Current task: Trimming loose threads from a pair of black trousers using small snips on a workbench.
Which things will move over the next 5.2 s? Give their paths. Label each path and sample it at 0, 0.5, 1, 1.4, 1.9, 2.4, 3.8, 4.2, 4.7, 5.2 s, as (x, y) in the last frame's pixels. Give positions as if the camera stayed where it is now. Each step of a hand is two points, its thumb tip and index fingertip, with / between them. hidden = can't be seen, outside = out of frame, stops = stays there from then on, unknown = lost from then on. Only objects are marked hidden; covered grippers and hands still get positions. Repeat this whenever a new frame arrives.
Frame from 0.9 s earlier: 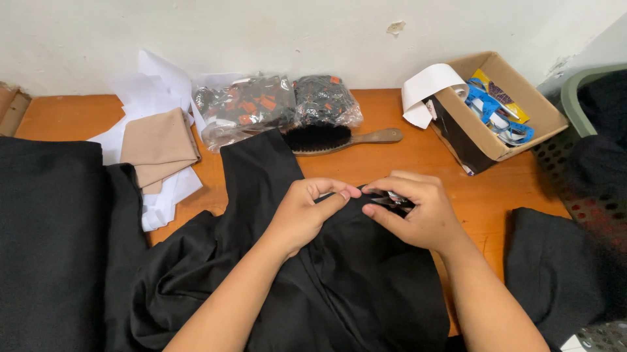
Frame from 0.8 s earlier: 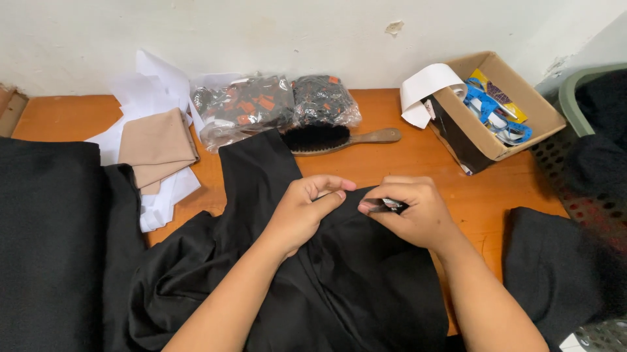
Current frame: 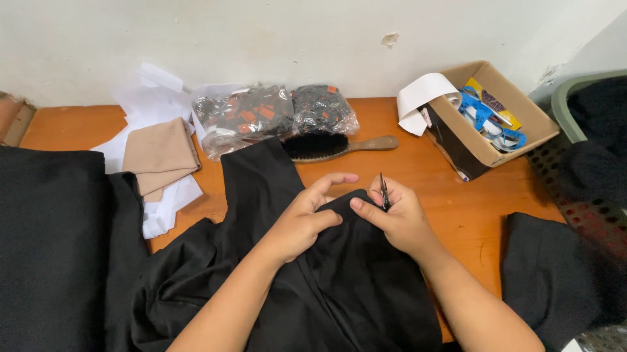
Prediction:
small black thread snips: (385, 196) (417, 206) (393, 224) (364, 233) (386, 216) (371, 225) (367, 222) (372, 222) (383, 213) (422, 179)
left hand: (338, 217)/(356, 180) (334, 202)/(342, 178) (330, 198)/(334, 184) (329, 205)/(334, 190) (342, 206)/(343, 187) (348, 210)/(351, 194) (345, 208)/(346, 193) (348, 208)/(349, 193) (348, 209)/(347, 192) (349, 238)/(356, 189)
right hand: (357, 198)/(384, 205) (363, 227)/(415, 221) (349, 214)/(388, 231) (348, 213)/(367, 233) (391, 214)/(387, 207) (376, 199)/(386, 220) (373, 192)/(399, 226) (381, 191)/(401, 226) (397, 185)/(399, 212) (392, 161)/(415, 185)

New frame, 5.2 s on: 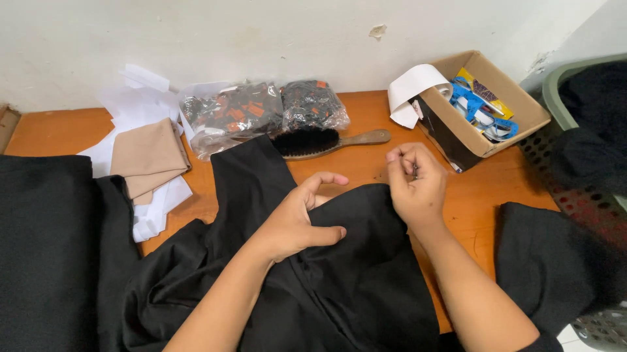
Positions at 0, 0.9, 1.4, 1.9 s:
black trousers: (308, 278) (294, 273) (301, 280) (295, 278)
small black thread snips: (412, 173) (420, 173) (421, 183) (410, 202)
left hand: (341, 234)/(347, 185) (297, 203)/(303, 203) (354, 220)/(349, 189) (336, 201)/(335, 190)
right hand: (383, 156)/(406, 179) (373, 183)/(411, 184) (379, 187)/(410, 195) (356, 209)/(408, 210)

